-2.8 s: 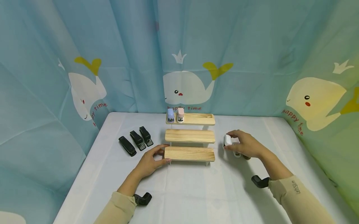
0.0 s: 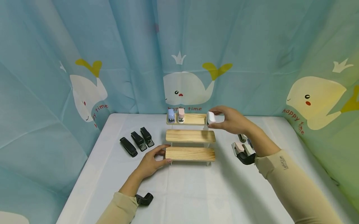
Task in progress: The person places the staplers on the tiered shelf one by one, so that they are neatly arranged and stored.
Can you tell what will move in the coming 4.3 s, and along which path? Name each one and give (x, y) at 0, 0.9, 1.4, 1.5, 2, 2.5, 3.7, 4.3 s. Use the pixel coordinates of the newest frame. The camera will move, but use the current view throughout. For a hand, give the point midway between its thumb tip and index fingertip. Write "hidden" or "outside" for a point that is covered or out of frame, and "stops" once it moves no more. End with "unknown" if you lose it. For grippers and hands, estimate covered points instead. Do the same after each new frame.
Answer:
small white stapler: (211, 118) (199, 115) (194, 114) stops
right hand: (216, 119) (204, 116) (199, 114) (198, 115) (197, 115) (196, 116) (201, 115) (212, 112)

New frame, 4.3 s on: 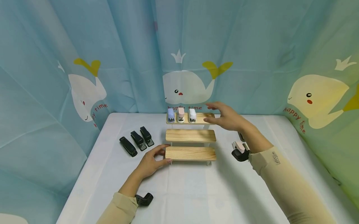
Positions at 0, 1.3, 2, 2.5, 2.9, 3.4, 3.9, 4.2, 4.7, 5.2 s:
right hand: (212, 112) (234, 126) (242, 138) (243, 143) (243, 146) (243, 147) (241, 147) (241, 148) (240, 146) (241, 141)

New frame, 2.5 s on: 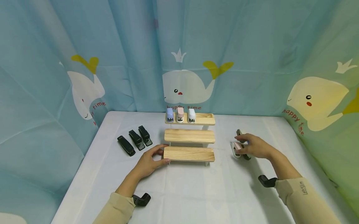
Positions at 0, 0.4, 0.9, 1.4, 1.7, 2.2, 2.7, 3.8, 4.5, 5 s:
small pink stapler: (237, 149) (237, 148) (237, 148) (236, 148) (236, 148) (236, 146) (236, 142) (228, 133) (224, 124) (220, 120)
right hand: (242, 144) (242, 147) (242, 148) (240, 148) (240, 148) (239, 147) (240, 142) (233, 132) (228, 123) (224, 119)

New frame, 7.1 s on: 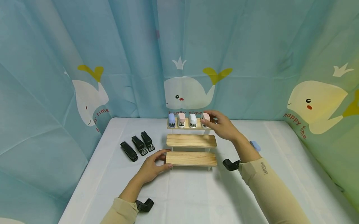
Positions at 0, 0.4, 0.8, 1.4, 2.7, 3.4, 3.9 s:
right hand: (209, 117) (209, 117) (209, 117) (210, 117) (219, 120) (225, 123) (229, 125)

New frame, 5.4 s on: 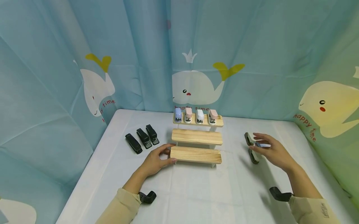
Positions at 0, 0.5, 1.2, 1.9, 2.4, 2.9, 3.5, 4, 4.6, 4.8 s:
right hand: (260, 140) (263, 148) (262, 153) (260, 153) (260, 153) (259, 154) (259, 155) (258, 154) (255, 152) (254, 152)

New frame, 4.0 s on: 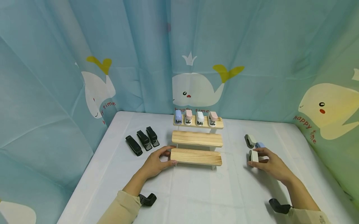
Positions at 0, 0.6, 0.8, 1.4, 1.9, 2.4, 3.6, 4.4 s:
cream and gray stapler: (253, 157) (250, 155) (249, 155) (244, 150) (240, 147) (234, 144) (213, 142) (201, 140)
right hand: (258, 156) (255, 154) (254, 153) (249, 149) (244, 146) (238, 144) (217, 141) (205, 140)

